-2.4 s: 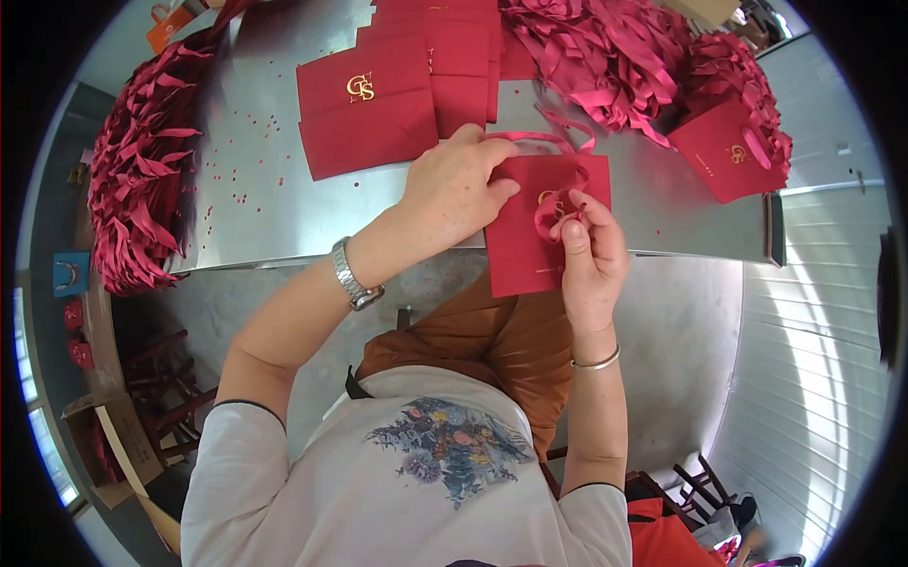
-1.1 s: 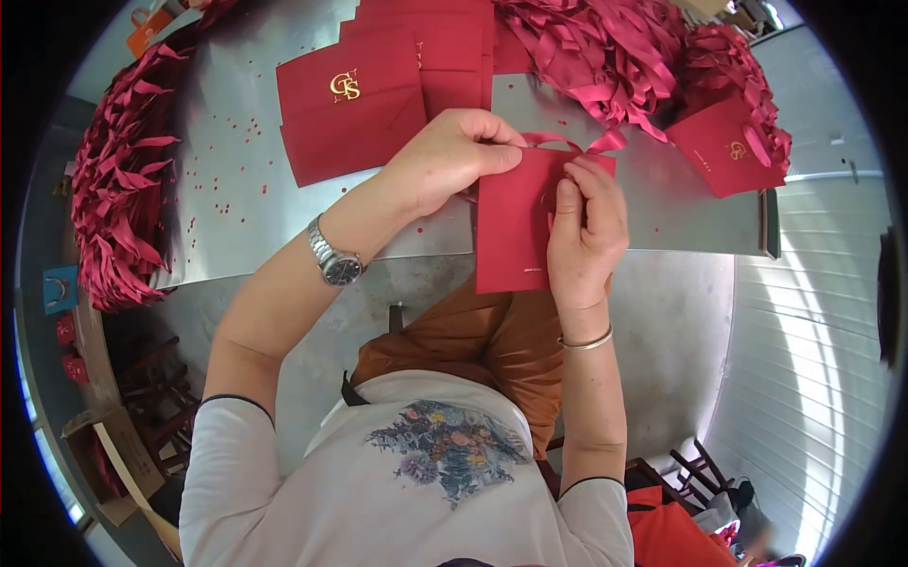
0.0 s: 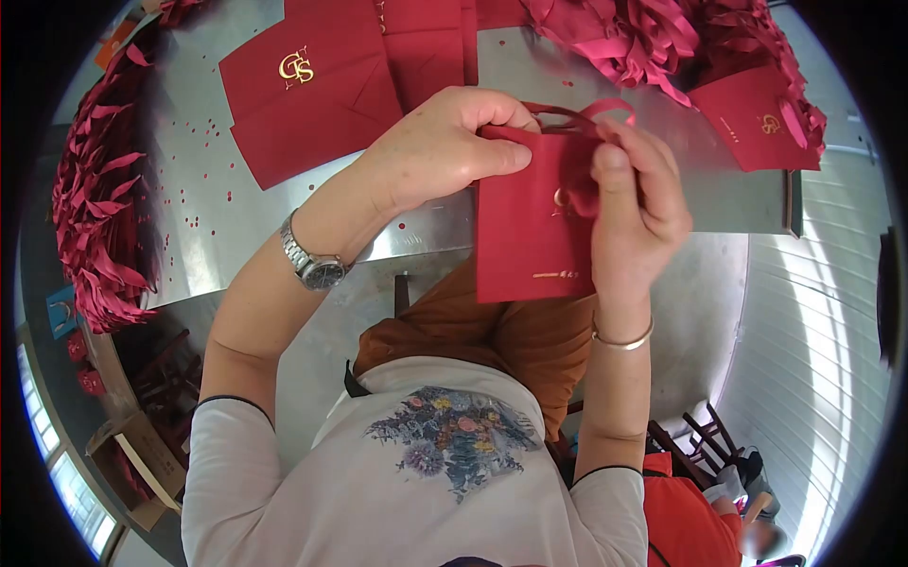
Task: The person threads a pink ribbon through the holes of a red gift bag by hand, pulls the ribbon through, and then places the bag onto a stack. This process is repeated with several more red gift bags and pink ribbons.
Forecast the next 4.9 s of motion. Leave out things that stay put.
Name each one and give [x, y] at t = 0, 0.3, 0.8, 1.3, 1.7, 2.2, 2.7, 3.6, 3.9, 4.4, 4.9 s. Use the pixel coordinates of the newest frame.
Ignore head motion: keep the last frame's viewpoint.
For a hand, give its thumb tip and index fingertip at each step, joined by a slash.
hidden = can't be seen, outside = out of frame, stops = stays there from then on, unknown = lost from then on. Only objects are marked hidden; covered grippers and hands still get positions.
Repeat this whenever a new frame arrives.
red gift bag with gold logo: [539, 215] [551, 215] [542, 219] [542, 221] [540, 222] [553, 218] [584, 187] [597, 203] [605, 178] [585, 162] [575, 155]
pink satin ribbon: [585, 196] [597, 156] [569, 150] [569, 153] [569, 146] [575, 132] [621, 124] [648, 152] [618, 141] [584, 192] [511, 136]
left hand: [520, 160]/[532, 144] [519, 164]/[525, 150] [517, 169]/[524, 158] [513, 173]/[520, 156] [505, 167]/[516, 147] [502, 159]/[517, 136] [523, 157]/[547, 130] [543, 160]/[550, 164] [511, 142]/[532, 140] [507, 151]/[519, 148] [372, 68]/[381, 58]
right hand: [593, 146]/[594, 129] [552, 175]/[556, 175] [542, 172]/[545, 172] [538, 175]/[542, 177] [537, 172]/[547, 184] [535, 165]/[541, 167] [553, 154]/[576, 149] [546, 192]/[591, 168] [562, 245]/[576, 207] [553, 238]/[610, 188] [552, 239]/[585, 186]

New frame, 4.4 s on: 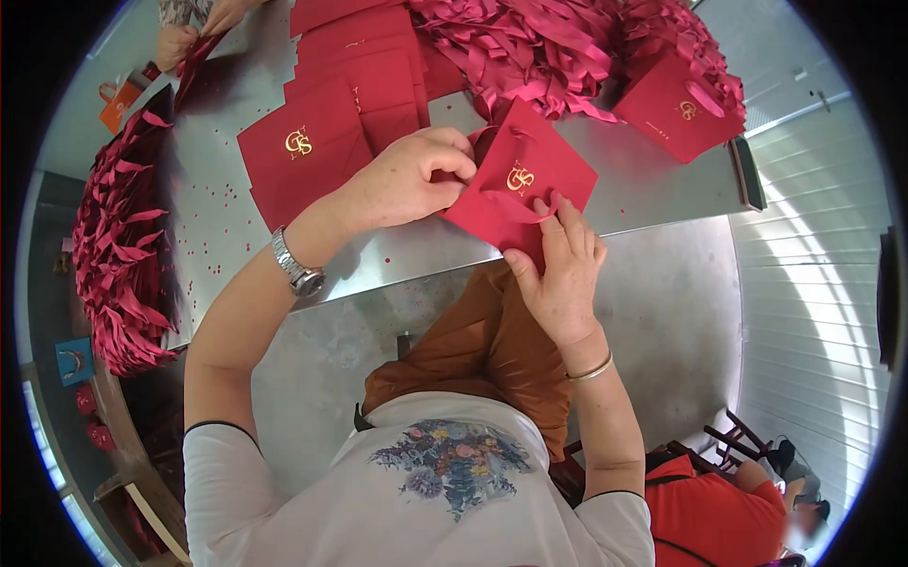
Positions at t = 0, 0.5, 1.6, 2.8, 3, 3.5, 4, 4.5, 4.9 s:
red gift bag with gold logo: [522, 187] [516, 184] [508, 191] [676, 117] [674, 118] [682, 118] stops
pink satin ribbon: [514, 204] [456, 176] [491, 159] [694, 102] [694, 105] [709, 106] stops
red gift bag with gold logo: [306, 156] [306, 156] [306, 156] [306, 156] [306, 156] [306, 156] [306, 156] [305, 164] [274, 165]
pink satin ribbon: hidden hidden hidden hidden hidden hidden hidden [496, 176] [510, 153]
left hand: [456, 188]/[465, 185] [354, 140]/[359, 132] [494, 220]/[492, 192] [537, 192]/[543, 184] [538, 192]/[543, 184] [514, 215]/[522, 203] [264, 126]/[260, 107] [287, 135]/[281, 106] [258, 134]/[256, 114]
right hand: [509, 254]/[545, 202] [508, 254]/[525, 206] [496, 304]/[530, 236] [697, 133]/[738, 143] [689, 133]/[736, 150] [658, 157]/[687, 136] [511, 105]/[512, 101] [512, 190]/[512, 165] [475, 202]/[480, 199]

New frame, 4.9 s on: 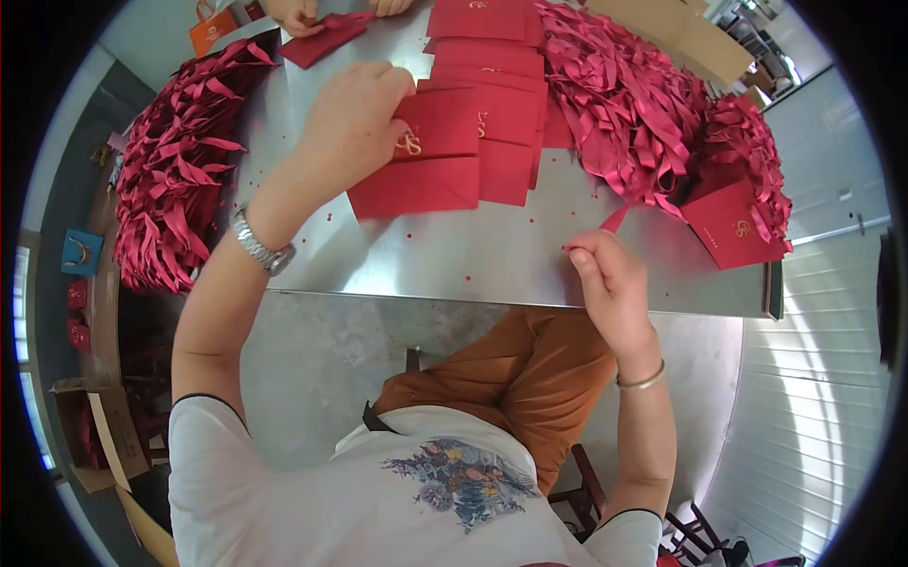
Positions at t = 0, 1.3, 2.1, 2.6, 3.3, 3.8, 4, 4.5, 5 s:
red gift bag with gold logo: [413, 155] [520, 283] [514, 295] [524, 285] [518, 298] [508, 293] [514, 292] [513, 277] [489, 258]
pink satin ribbon: [610, 224] [617, 242] [604, 231] [615, 235] [621, 256] [543, 241] [555, 254] [568, 266] [568, 234]
left hand: [396, 118]/[403, 98] [542, 240]/[552, 234] [532, 241]/[547, 226] [538, 234]/[552, 232] [543, 257]/[553, 256] [497, 188]/[508, 178] [486, 221]/[501, 203] [476, 234]/[473, 228] [442, 215]/[443, 210]
right hand: [570, 255]/[574, 254] [567, 247]/[568, 253] [557, 236]/[568, 248] [547, 250]/[568, 234] [544, 279]/[568, 261] [546, 279]/[565, 255] [551, 271]/[567, 251] [648, 269]/[639, 244] [652, 294]/[655, 286]

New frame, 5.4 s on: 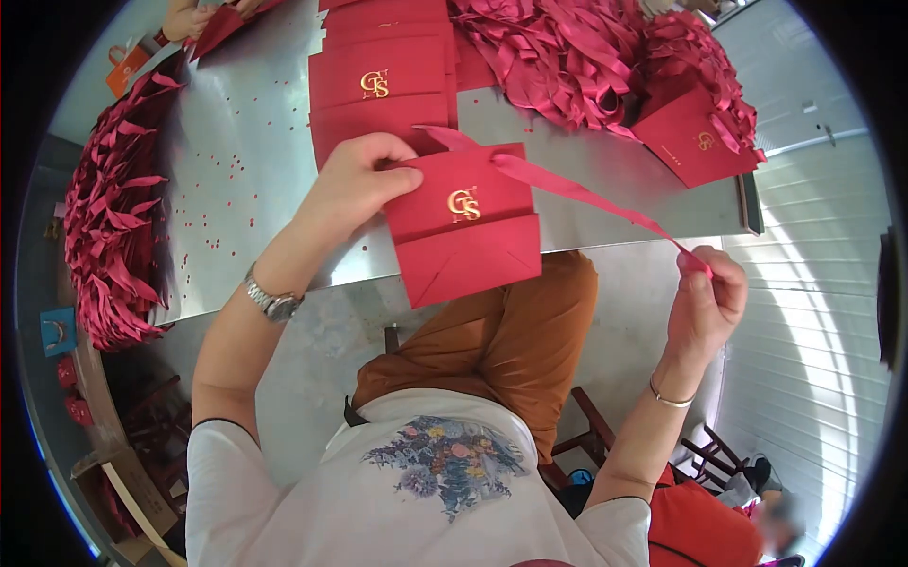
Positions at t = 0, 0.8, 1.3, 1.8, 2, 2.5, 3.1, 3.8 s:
red gift bag with gold logo: [463, 223] [493, 215] [491, 219] [483, 221] [476, 219] [474, 220] [477, 226] [492, 223]
pink satin ribbon: [567, 189] [548, 182] [546, 187] [538, 178] [526, 167] [520, 165] [505, 157] [540, 178]
left hand: [415, 176]/[415, 170] [460, 167]/[459, 161] [453, 174]/[456, 169] [449, 176]/[452, 172] [445, 175]/[448, 171] [445, 183]/[456, 174] stops
right hand: [688, 271]/[705, 258] [500, 225]/[492, 180] [479, 261]/[480, 232] [490, 214]/[498, 208] [481, 191]/[487, 189] stops

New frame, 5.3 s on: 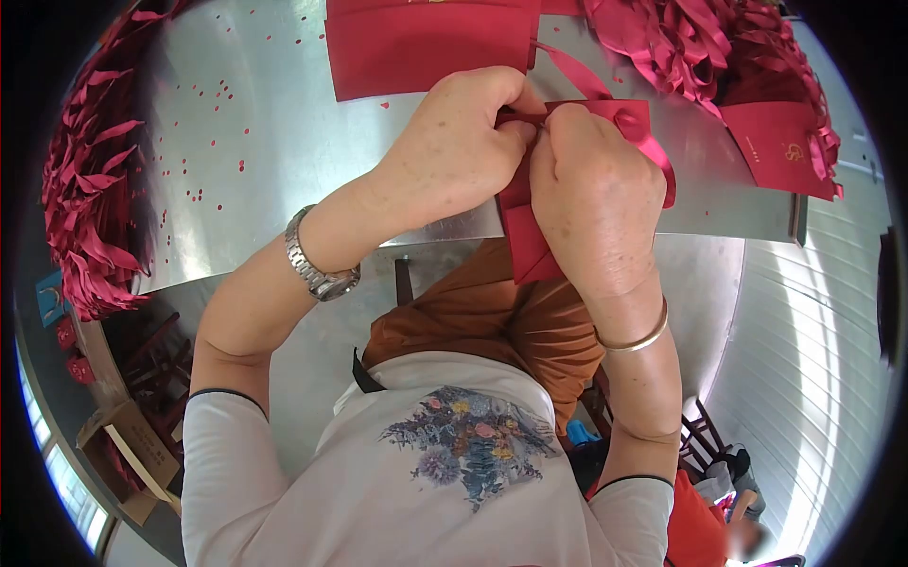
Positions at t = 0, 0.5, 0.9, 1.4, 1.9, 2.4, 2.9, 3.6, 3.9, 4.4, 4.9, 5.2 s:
red gift bag with gold logo: [567, 194] [568, 191] [565, 191] [565, 193] [573, 195] [596, 192] [594, 198] [568, 164] [567, 171] [575, 177] [576, 179] [607, 177]
pink satin ribbon: [641, 137] [644, 141] [640, 134] [644, 133] [646, 129] [675, 152] [668, 171] [573, 156] [555, 134] [545, 135] [555, 139] [581, 133]
left hand: [521, 130]/[533, 121] [532, 128]/[534, 117] [532, 125]/[538, 114] [532, 130]/[537, 121] [530, 125]/[538, 111] [550, 108]/[559, 117] [541, 143]/[540, 132] [463, 83]/[470, 86] outside [519, 64]/[535, 58] [491, 128]/[469, 113] [505, 165]/[494, 153]
right hand: [553, 141]/[563, 146] [571, 147]/[580, 149] [563, 142]/[572, 138] [560, 141]/[568, 140] [560, 129]/[568, 138] [556, 148]/[583, 121] [536, 170]/[576, 140] [564, 238]/[655, 166] [564, 241]/[641, 166] [561, 250]/[643, 181] [560, 248]/[642, 183] [594, 267]/[692, 214]

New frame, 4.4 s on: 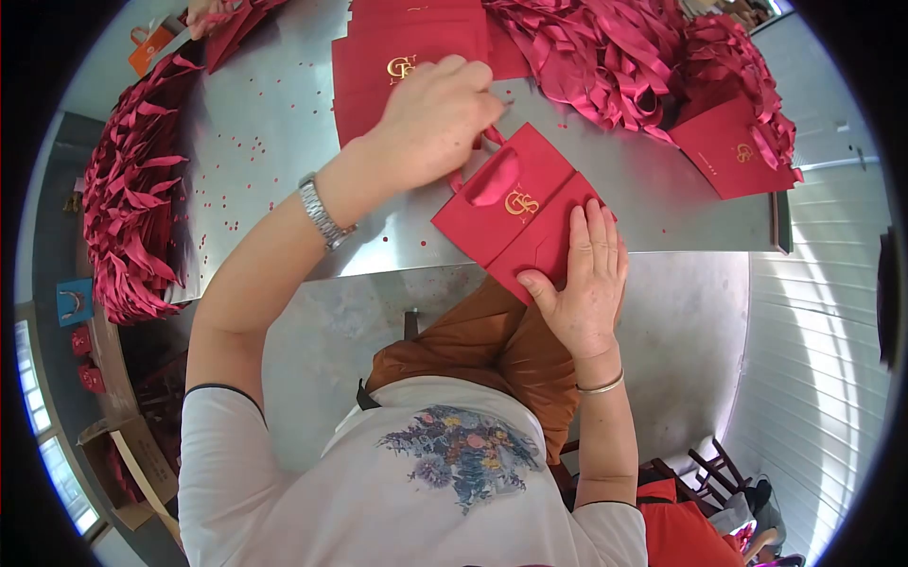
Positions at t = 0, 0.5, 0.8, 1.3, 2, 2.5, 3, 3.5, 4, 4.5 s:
red gift bag with gold logo: [524, 211] [525, 213] [544, 205] [626, 177] [485, 215] [474, 238] [467, 248] [462, 250] [459, 251] [467, 245]
pink satin ribbon: [497, 180] [492, 180] [512, 172] [584, 84] [502, 90] [525, 123] [511, 131] [507, 136] stops
pink satin ribbon: hidden hidden hidden hidden [610, 112] [614, 169] [607, 175] [596, 169] [586, 165] [592, 169]
left hand: [471, 127]/[483, 120] [442, 176]/[430, 168] [461, 204]/[454, 196] [420, 161]/[423, 136] [488, 153]/[483, 128] [496, 180]/[501, 163] [480, 195]/[485, 180] [477, 191]/[483, 184] [473, 190]/[477, 181] [470, 184]/[481, 172]
right hand: [519, 273]/[581, 206] [518, 271]/[581, 208] [543, 282]/[630, 227] [628, 259]/[645, 230] [612, 128]/[605, 113] [523, 206]/[527, 192] [516, 209]/[522, 198] [507, 203]/[514, 198] [496, 193]/[502, 189] [496, 183]/[502, 174]

